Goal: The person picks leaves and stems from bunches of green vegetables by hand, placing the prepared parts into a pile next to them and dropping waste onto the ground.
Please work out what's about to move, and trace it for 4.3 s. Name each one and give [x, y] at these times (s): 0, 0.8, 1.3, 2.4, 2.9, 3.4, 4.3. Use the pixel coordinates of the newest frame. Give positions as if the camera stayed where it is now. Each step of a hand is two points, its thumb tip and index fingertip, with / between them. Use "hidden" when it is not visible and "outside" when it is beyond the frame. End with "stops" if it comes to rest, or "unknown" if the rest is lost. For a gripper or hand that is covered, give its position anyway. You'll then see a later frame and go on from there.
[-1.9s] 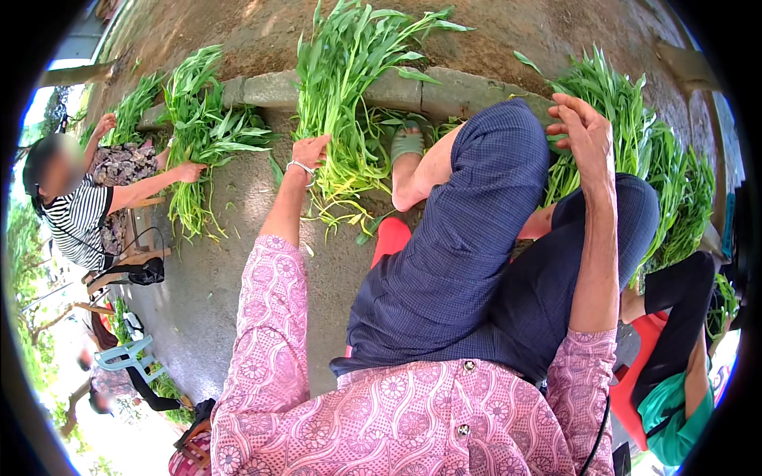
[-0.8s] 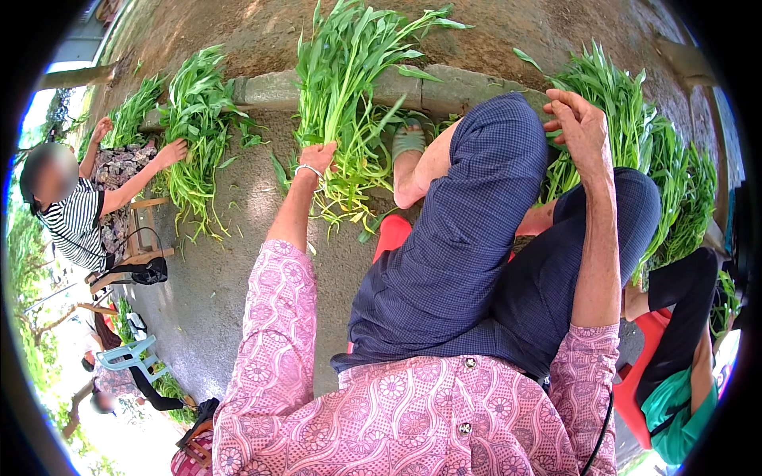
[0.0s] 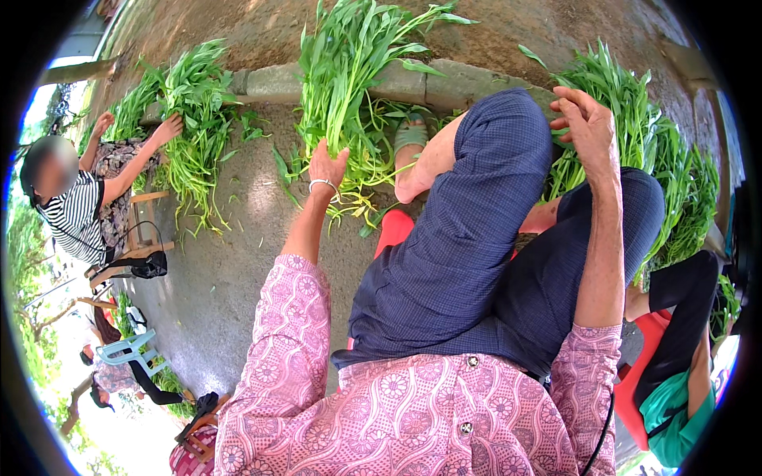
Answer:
small bunch of water spinach stems: hidden hidden hidden hidden [331, 106] [336, 106] [262, 20]
left hand: [346, 151]/[325, 141] [377, 186]/[376, 183] [382, 185]/[381, 184] [349, 144]/[342, 146] [328, 134]/[323, 136] [338, 121]/[342, 132] outside
right hand: [563, 100]/[556, 90] [562, 102]/[554, 93] [560, 103]/[553, 94] [551, 107]/[546, 99] [550, 110]/[545, 103] [549, 110]/[543, 105] [556, 109]/[548, 103]

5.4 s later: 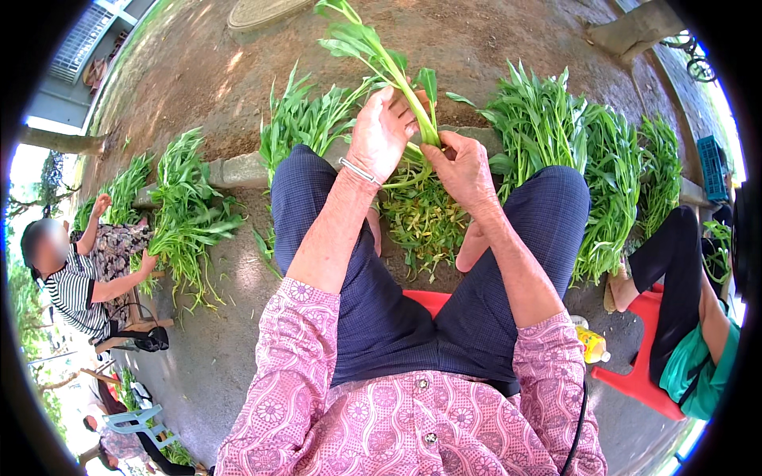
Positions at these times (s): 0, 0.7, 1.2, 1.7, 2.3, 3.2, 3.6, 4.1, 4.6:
small bunch of water spinach stems: [402, 83] [407, 82] [396, 88] [384, 93] [397, 99] [406, 104] [408, 108] [366, 103] [360, 106]
left hand: [386, 85]/[410, 83] [407, 109]/[416, 99] [409, 110]/[412, 109] [404, 109]/[409, 104] [417, 117]/[420, 114] [425, 115]/[428, 118] [427, 124]/[425, 124] [361, 85]/[371, 85] [349, 82]/[366, 81]
right hand: [428, 147]/[433, 150] [427, 152]/[427, 151] [425, 158]/[426, 158] [448, 134]/[442, 140] [439, 143]/[437, 133] [428, 159]/[437, 142] [423, 155]/[434, 134] [505, 121]/[496, 114] [483, 130]/[472, 127]

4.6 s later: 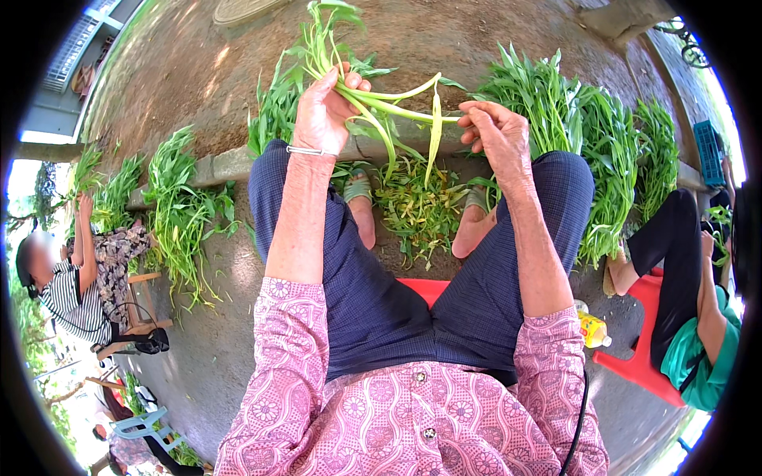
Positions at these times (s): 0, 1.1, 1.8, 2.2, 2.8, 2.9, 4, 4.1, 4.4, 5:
small bunch of water spinach stems: [345, 92] [371, 97] [389, 101] [373, 97] [348, 84] [348, 84] [344, 82] [343, 84] [352, 87] [355, 88]
left hand: [332, 67]/[351, 66] [366, 80]/[381, 85] [399, 92]/[407, 98] [368, 79]/[376, 84] [319, 73]/[335, 73] [320, 72]/[337, 73] [326, 71]/[337, 73] [325, 73]/[337, 73] [335, 74]/[347, 78] [339, 74]/[351, 78]
right hand: [474, 111]/[463, 109] [418, 139]/[426, 105] [419, 136]/[418, 108] [442, 109]/[450, 94] [453, 120]/[442, 116] [448, 122]/[438, 118] [438, 125]/[428, 127] [437, 126]/[427, 128] stops

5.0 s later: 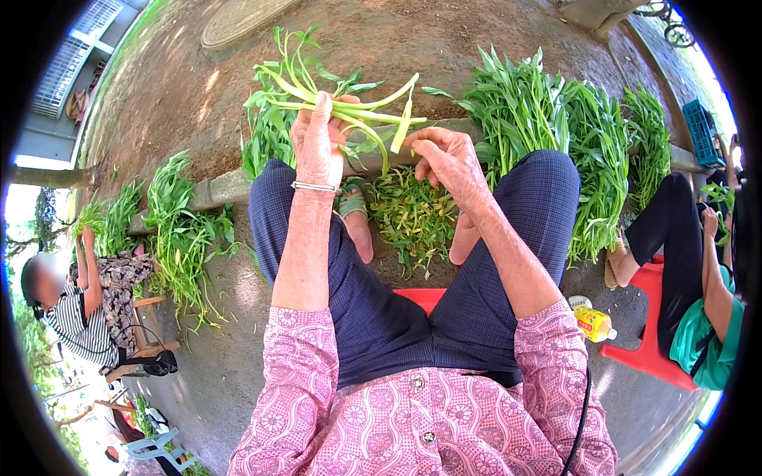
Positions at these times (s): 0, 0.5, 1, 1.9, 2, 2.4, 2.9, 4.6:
left hand: [321, 96]/[333, 99] [332, 94]/[342, 98] [317, 95]/[328, 99] [317, 96]/[328, 98] [319, 96]/[330, 98] [340, 97]/[348, 99] [328, 96]/[338, 99] [342, 97]/[353, 102]
right hand: [416, 138]/[406, 144] [416, 137]/[409, 141] [427, 137]/[418, 140] [425, 154]/[415, 147] [426, 149]/[417, 143] [417, 133]/[409, 141] [431, 139]/[419, 141] [433, 129]/[426, 131]

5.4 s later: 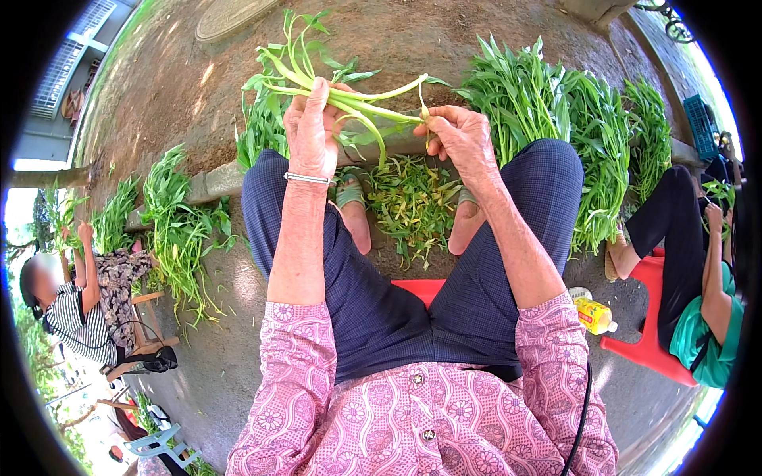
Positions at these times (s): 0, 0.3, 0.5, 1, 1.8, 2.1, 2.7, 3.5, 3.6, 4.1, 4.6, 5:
left hand: [319, 82]/[331, 87] [319, 83]/[330, 87] [314, 84]/[326, 85] [313, 85]/[324, 87] [319, 81]/[334, 88] [323, 83]/[337, 88] [326, 85]/[338, 91] [316, 85]/[328, 87] [318, 85]/[329, 89] [334, 87]/[346, 93] stops
right hand: [430, 116]/[422, 118] [427, 122]/[421, 124] [431, 124]/[427, 126] [455, 109]/[447, 110] [431, 121]/[417, 117] [439, 108]/[424, 116] [443, 117]/[436, 124] [460, 102]/[445, 110] [444, 112]/[431, 114] [437, 112]/[432, 120] [453, 109]/[449, 114] [466, 97]/[454, 102]

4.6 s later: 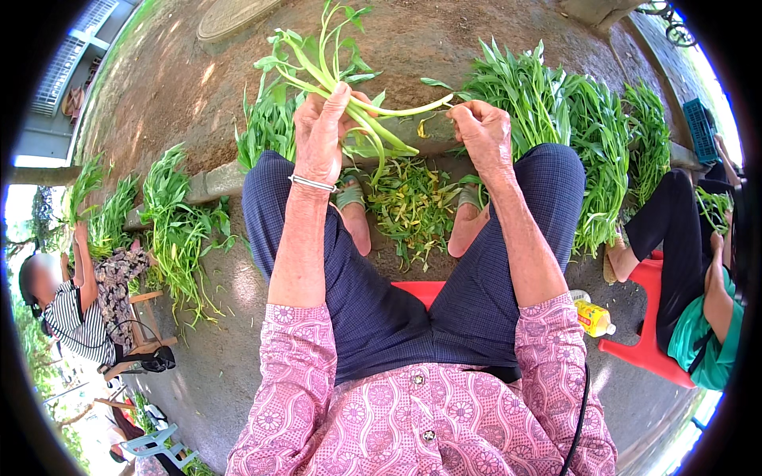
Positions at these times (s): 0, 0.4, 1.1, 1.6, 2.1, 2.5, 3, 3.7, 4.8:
small bunch of water spinach stems: [349, 102] [348, 102] [351, 101] [363, 100] [353, 102] [329, 97] [315, 95] [320, 92] [337, 92]
left hand: [341, 88]/[354, 96] [337, 87]/[350, 92] [351, 89]/[361, 98] [369, 95]/[376, 101] [351, 90]/[365, 97] [305, 86]/[319, 86] [281, 89]/[298, 88] [289, 87]/[304, 87] [323, 82]/[332, 81]
right hand: [456, 112]/[451, 117] [469, 100]/[456, 104] [446, 119]/[441, 124] [443, 127]/[447, 132] [448, 116]/[449, 119] [466, 102]/[453, 110] [427, 123]/[415, 119] [417, 149]/[413, 152] [406, 135]/[393, 132]

